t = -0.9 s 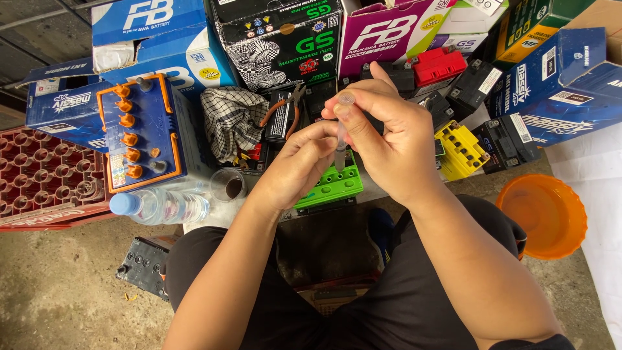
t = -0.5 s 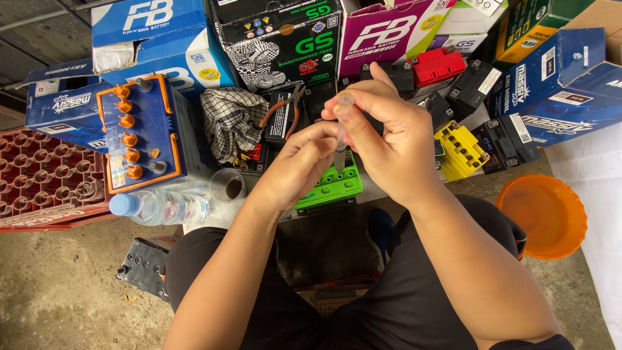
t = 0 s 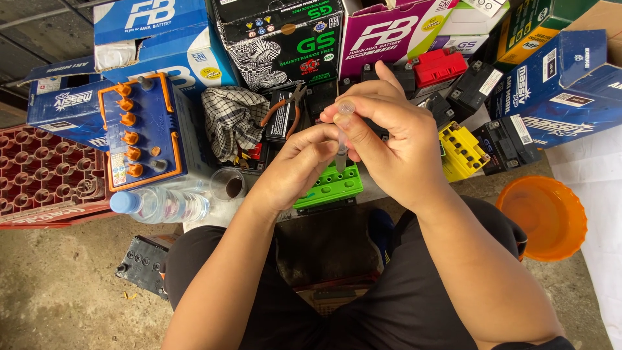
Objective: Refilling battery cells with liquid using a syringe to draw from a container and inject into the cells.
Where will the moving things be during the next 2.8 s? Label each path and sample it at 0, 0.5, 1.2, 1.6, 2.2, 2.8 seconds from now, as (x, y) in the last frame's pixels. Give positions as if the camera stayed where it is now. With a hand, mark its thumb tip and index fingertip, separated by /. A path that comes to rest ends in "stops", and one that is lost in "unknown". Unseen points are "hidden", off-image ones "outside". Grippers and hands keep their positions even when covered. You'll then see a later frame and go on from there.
clear plastic syringe: (342, 142) (342, 150) (340, 151) (305, 109) (359, 166) (572, 288)
left hand: (337, 141)/(349, 148) (338, 150)/(351, 153) (338, 160)/(355, 157) (301, 119)/(316, 97) (356, 178)/(360, 144) (538, 306)/(572, 275)
right hand: (339, 115)/(331, 117) (339, 128)/(326, 122) (398, 197)/(405, 147) (392, 185)/(385, 154) (410, 238)/(438, 148) (511, 301)/(576, 254)

